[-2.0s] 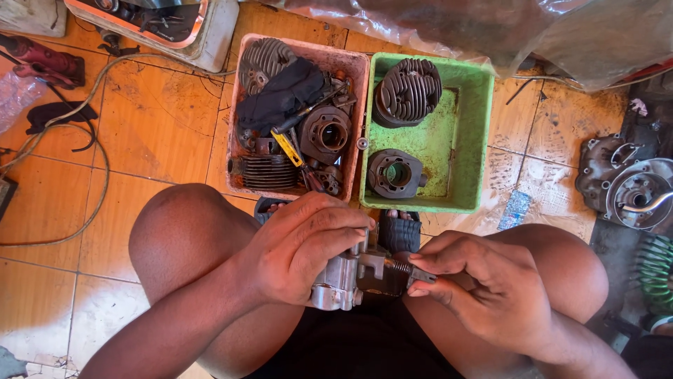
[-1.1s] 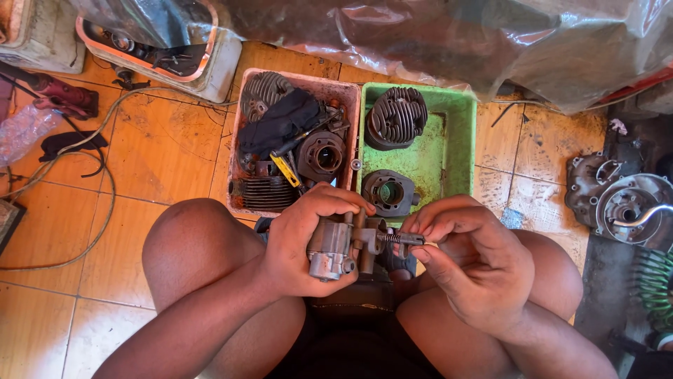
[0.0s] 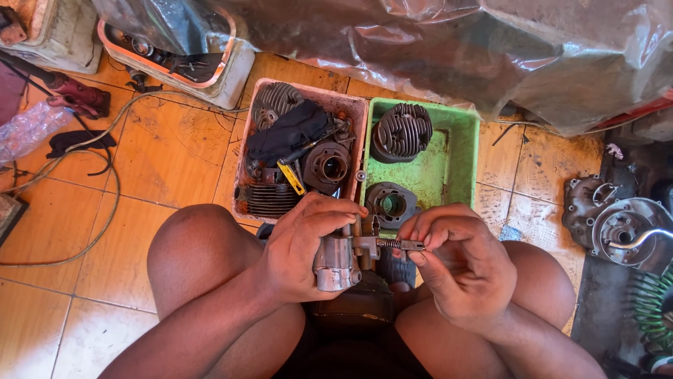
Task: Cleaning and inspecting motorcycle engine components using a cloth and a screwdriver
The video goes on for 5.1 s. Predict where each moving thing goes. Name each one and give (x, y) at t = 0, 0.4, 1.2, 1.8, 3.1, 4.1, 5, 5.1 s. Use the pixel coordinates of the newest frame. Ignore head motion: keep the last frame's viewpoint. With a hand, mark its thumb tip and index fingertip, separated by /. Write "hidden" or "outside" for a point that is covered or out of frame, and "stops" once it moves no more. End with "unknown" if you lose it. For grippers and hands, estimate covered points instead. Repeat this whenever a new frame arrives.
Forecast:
gray metal carburetor body: (342, 256) (349, 245) (355, 260) (349, 251) (343, 248) (338, 244) (330, 256) (328, 253)
small spring-loaded metal plunger: (403, 244) (403, 230) (408, 247) (407, 246) (394, 240) (388, 236) (389, 245) (388, 244)
left hand: (369, 262)/(350, 219) (357, 253)/(363, 215) (364, 266)/(378, 238) (370, 266)/(360, 219) (345, 253)/(357, 217) (355, 246)/(348, 210) (353, 259)/(343, 220) (351, 260)/(341, 218)
right hand: (418, 251)/(432, 245) (431, 238)/(434, 229) (409, 261)/(433, 234) (401, 274)/(413, 234) (399, 256)/(404, 239) (390, 253)/(395, 233) (394, 268)/(395, 237) (395, 268)/(396, 239)

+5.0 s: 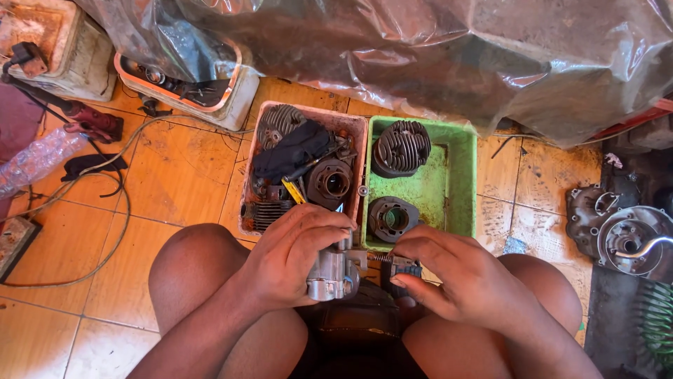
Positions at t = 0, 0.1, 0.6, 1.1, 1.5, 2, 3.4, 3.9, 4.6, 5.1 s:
gray metal carburetor body: (334, 270) (332, 266) (344, 249) (345, 246) (340, 239) (342, 250) (370, 285) (350, 268) (351, 279) (349, 285)
small spring-loaded metal plunger: (391, 258) (391, 256) (395, 231) (395, 230) (390, 224) (392, 241) (411, 272) (403, 273) (395, 274) (393, 277)
left hand: (356, 272)/(346, 234) (355, 273)/(344, 232) (355, 257)/(354, 224) (352, 263)/(351, 216) (349, 257)/(346, 210) (358, 253)/(355, 222) (377, 272)/(379, 254) (360, 275)/(365, 240) (350, 293)/(363, 256) (362, 296)/(361, 263)
right hand: (397, 280)/(397, 250) (398, 280)/(398, 252) (406, 244)/(414, 233) (404, 235)/(406, 230) (402, 232)/(403, 231) (404, 246)/(403, 244) (474, 226)/(421, 251) (387, 248)/(393, 235) (402, 282)/(398, 267) (398, 287)/(406, 283)

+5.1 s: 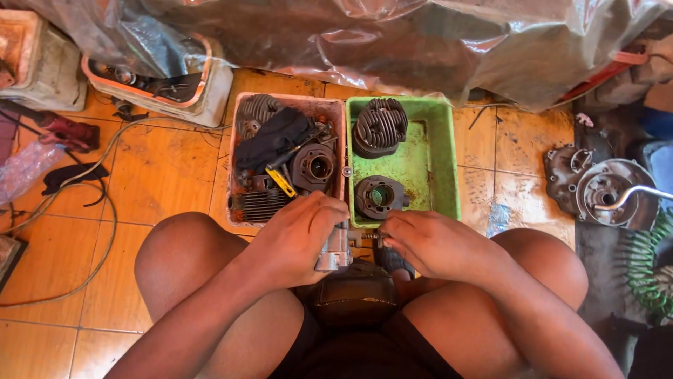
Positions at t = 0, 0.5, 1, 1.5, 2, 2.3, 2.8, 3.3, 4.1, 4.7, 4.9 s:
gray metal carburetor body: (335, 245) (336, 249) (334, 239) (347, 246) (342, 249) (334, 223) (346, 187) (364, 234) (377, 209) (387, 205) (391, 197)
small spring-loaded metal plunger: (377, 236) (371, 240) (378, 234) (386, 242) (376, 242) (366, 208) (349, 147) (318, 200) (342, 216) (357, 215) (363, 213)
left hand: (349, 255)/(343, 222) (340, 253)/(342, 226) (337, 255)/(344, 221) (352, 263)/(354, 229) (348, 268)/(346, 224) (345, 229)/(344, 195) (350, 194)/(338, 155) (313, 196)/(335, 172) (347, 221)/(342, 214) (360, 216)/(349, 218) (362, 207)/(355, 216)
right hand: (383, 243)/(391, 240) (375, 246)/(376, 240) (495, 192)/(417, 179) (454, 215)/(382, 192) (437, 203)/(367, 194) (474, 133)/(412, 130) (362, 207)/(346, 181) (387, 204)/(344, 221) (396, 174)/(372, 184) (409, 168)/(394, 171) (418, 167)/(406, 162)

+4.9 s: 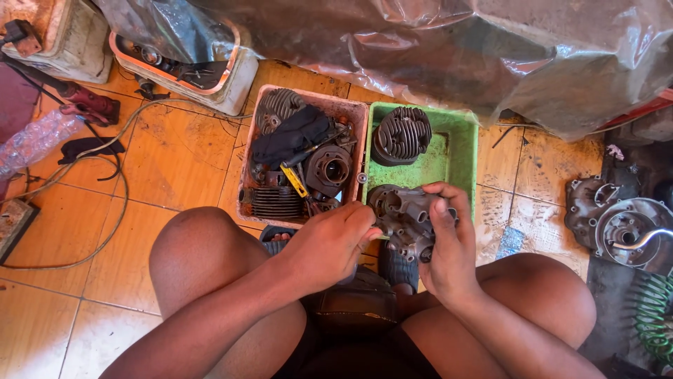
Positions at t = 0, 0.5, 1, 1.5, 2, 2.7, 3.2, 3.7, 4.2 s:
gray metal carburetor body: (409, 222) (427, 234) (407, 221) (401, 232) (406, 237) stops
small spring-loaded metal plunger: (377, 235) (370, 230) (349, 237) (350, 248) (349, 249) (342, 246) (343, 245) (347, 244) (350, 246)
left hand: (377, 230)/(368, 236) (372, 205)/(376, 233) (308, 164)/(349, 185) (346, 185)/(374, 197) (355, 179)/(401, 209) (359, 175)/(397, 208) (360, 170)/(406, 209) (360, 171)/(404, 209) (369, 176)/(406, 193)
right hand: (442, 197)/(428, 188) (417, 275)/(440, 228) (464, 207)/(431, 194) (419, 226)/(416, 187) (425, 229)/(428, 202) (420, 230)/(425, 200) (429, 239)/(435, 209) (430, 235)/(431, 209) (432, 232)/(437, 208)

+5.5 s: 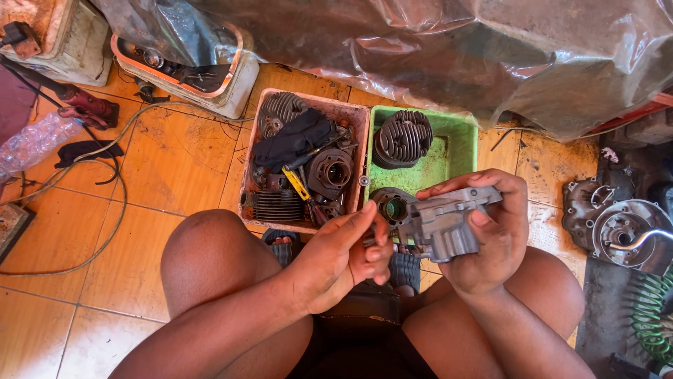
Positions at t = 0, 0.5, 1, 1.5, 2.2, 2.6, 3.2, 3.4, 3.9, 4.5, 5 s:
gray metal carburetor body: (450, 222) (534, 185) (440, 215) (427, 226) (428, 223) (442, 222) (446, 217) (501, 207) (480, 188) (436, 206) (415, 205)
small spring-loaded metal plunger: (391, 244) (384, 239) (375, 233) (394, 248) (392, 231) (391, 234) (379, 218) hidden hidden hidden hidden
left hand: (371, 205)/(386, 241) (327, 208)/(338, 238) (385, 257)/(381, 228) (389, 260)/(405, 242) (392, 237)/(404, 223) (394, 238)/(408, 223) (367, 215)/(380, 214) (281, 190)/(260, 178) (344, 206)/(341, 205) (323, 211)/(325, 206) (330, 208)/(329, 204)
right hand: (478, 210)/(479, 181) (578, 166)/(570, 160) (462, 169)/(436, 174) (445, 180)/(414, 182) (459, 200)/(437, 179) (475, 211)/(458, 180) (466, 207)/(479, 184) (530, 205)/(547, 182) (508, 166)/(500, 162) (459, 176)/(435, 165) (434, 177)/(425, 172)

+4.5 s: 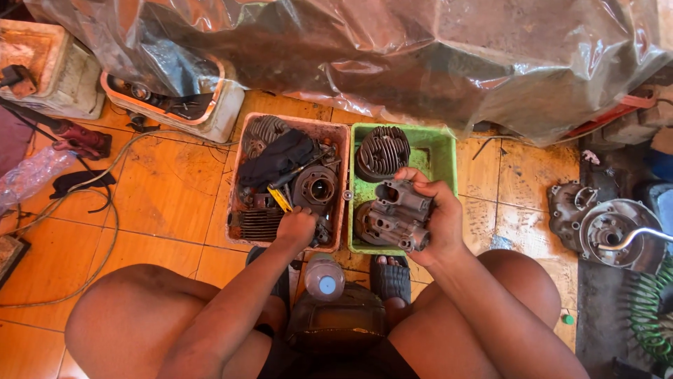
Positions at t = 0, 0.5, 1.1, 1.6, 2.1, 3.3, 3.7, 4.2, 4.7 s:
gray metal carburetor body: (400, 215) (385, 215) (402, 205) (404, 205) (407, 208) (393, 210) (394, 208) (356, 218) (320, 225)
left hand: (311, 227)/(313, 222) (316, 224)/(315, 219) (339, 188)/(341, 183) (346, 192)/(347, 189) (347, 191)/(347, 188) (343, 214)/(338, 206) (344, 215)/(337, 204) (335, 186)/(367, 185) (304, 195)/(328, 188)
right hand: (419, 185)/(397, 175) (401, 187)/(393, 183) (423, 176)/(414, 174) (426, 176)/(415, 173) (428, 178)/(417, 176) (412, 177)/(404, 175) (411, 175)/(404, 173) (374, 189)/(361, 185) (351, 155)/(351, 153)

